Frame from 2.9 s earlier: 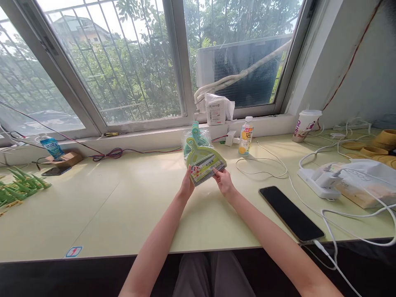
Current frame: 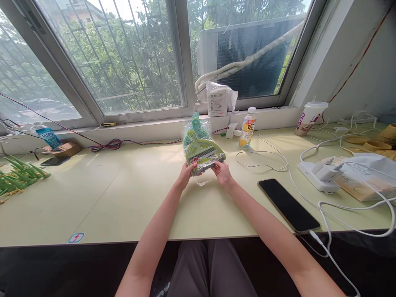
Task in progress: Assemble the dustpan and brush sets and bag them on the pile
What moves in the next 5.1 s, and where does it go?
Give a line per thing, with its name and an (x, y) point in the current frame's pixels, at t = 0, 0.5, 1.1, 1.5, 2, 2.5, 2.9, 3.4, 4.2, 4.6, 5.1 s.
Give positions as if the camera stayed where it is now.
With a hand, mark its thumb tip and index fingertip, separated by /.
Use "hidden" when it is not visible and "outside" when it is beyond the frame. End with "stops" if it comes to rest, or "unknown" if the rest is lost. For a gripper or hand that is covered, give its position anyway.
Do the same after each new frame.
bagged lime-green dustpan and brush set: (204, 154) (200, 155) (189, 158) (191, 160) (192, 161) (192, 161) (193, 160) (194, 158) (197, 156) (199, 155) (206, 150)
left hand: (199, 163)/(199, 159) (194, 163)/(193, 160) (182, 163)/(183, 160) (184, 164)/(186, 161) (185, 165)/(187, 162) (186, 165)/(188, 162) (186, 165)/(188, 163) (189, 165)/(191, 164) (194, 170)/(195, 164) (195, 171)/(194, 166) (194, 164)/(187, 151)
right hand: (214, 161)/(215, 159) (211, 163)/(209, 160) (214, 166)/(209, 154) (210, 167)/(204, 159) (210, 166)/(204, 159) (210, 165)/(205, 161) (209, 163)/(204, 161) (210, 162)/(208, 162) (212, 159)/(212, 160) (212, 161)/(216, 149) (218, 160)/(219, 157)

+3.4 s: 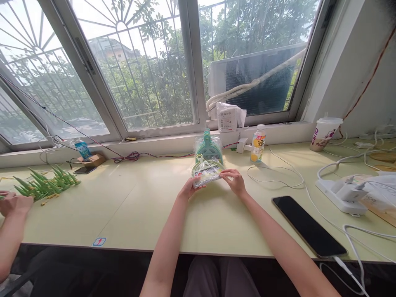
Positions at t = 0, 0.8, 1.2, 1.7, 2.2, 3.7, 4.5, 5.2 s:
bagged lime-green dustpan and brush set: (206, 172) (210, 170) (211, 169) (217, 164) (218, 163) (214, 169) (211, 170) (171, 174)
left hand: (201, 178)/(203, 177) (206, 183)/(207, 178) (207, 185)/(206, 179) (207, 177)/(200, 165) (207, 176)/(201, 166) (207, 176)/(205, 173) (203, 176)/(203, 176) (164, 176)/(162, 178)
right hand: (221, 176)/(220, 176) (224, 173)/(224, 174) (224, 175)/(228, 164) (229, 174)/(231, 172) (230, 173)/(232, 171) (222, 175)/(226, 172) (221, 178)/(225, 175) (218, 177)/(215, 179)

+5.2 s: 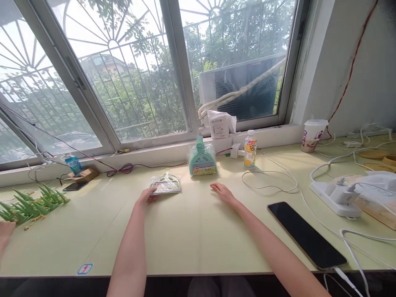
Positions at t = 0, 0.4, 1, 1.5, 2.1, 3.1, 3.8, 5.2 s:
bagged lime-green dustpan and brush set: (166, 185) (170, 178) stops
teal dustpan: (202, 160) (202, 160) (203, 157) (214, 166) (207, 174) (205, 192) (203, 196) (224, 175)
teal hand brush with blue bristles: (202, 162) (202, 162) (203, 160) (210, 169) (207, 173) (210, 186) (209, 189) (227, 171)
yellow printed label card: (204, 171) (204, 171) (205, 169) (212, 177) (213, 183) (217, 190) (216, 193) (231, 176)
clear plastic bag: hidden hidden (202, 159) (209, 169) (206, 173) (206, 185) (206, 188) (139, 205)
left hand: (158, 187)/(156, 189) (162, 183)/(157, 185) (198, 169)/(189, 162) (201, 174)/(198, 171) (200, 182)/(195, 181) (185, 177)/(181, 171) (190, 180)/(190, 178) (192, 185)/(186, 184)
right hand: (213, 185)/(210, 187) (213, 187)/(212, 183) (212, 187)/(210, 184) (216, 184)/(212, 182) (216, 180)/(216, 183) (216, 186)/(216, 179) (216, 188)/(214, 182) (233, 175)/(235, 173)

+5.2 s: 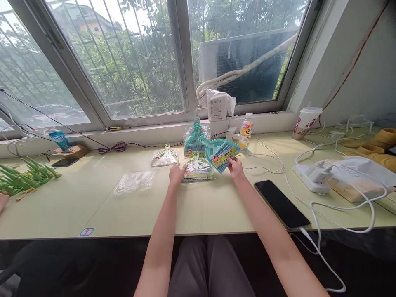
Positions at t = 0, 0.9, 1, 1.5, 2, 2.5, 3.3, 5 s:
bagged lime-green dustpan and brush set: (197, 169) (200, 170) (200, 169) (200, 168) (195, 162) (196, 144) (197, 135) (199, 143)
teal dustpan: (220, 153) (230, 154) (229, 154) (227, 155) (226, 156) (225, 155) (224, 154) (224, 157)
teal hand brush with blue bristles: (221, 153) (230, 152) (229, 153) (227, 153) stops
left hand: (186, 164)/(181, 164) (196, 178)/(200, 174) (197, 177)/(201, 174) (198, 175)/(189, 164) (192, 169)/(179, 157) (194, 154)/(183, 143) (195, 143)/(185, 138) unknown

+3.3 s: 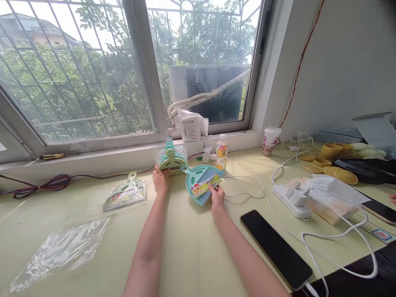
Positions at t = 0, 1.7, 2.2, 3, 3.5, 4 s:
bagged lime-green dustpan and brush set: (171, 160) (171, 173) (171, 173) (171, 173) (171, 168) (173, 165)

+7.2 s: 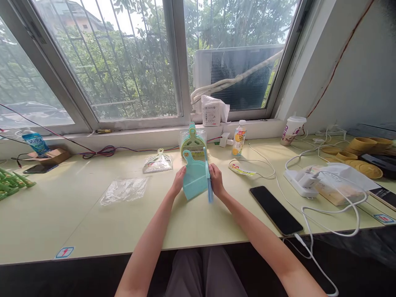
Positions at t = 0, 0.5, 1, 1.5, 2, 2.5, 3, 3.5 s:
teal dustpan: (195, 178) (186, 182) (187, 185) (188, 186) (205, 192) (209, 191) (209, 190) (204, 174)
teal hand brush with blue bristles: (209, 181) (224, 184) (223, 184) (223, 183) (213, 189) (211, 192) (212, 191) (203, 179)
left hand: (185, 166)/(191, 165) (175, 172)/(177, 176) (175, 174)/(176, 175) (175, 174)/(174, 176) (194, 181)/(193, 188) (189, 182)/(194, 180) (188, 183)/(191, 186) (202, 177)/(203, 173)
right hand: (211, 165)/(208, 172) (221, 171)/(220, 175) (217, 174)/(219, 174) (217, 178)/(219, 175) (205, 179)/(207, 179) (200, 182)/(203, 182) (201, 184)/(202, 183) (204, 167)/(206, 168)

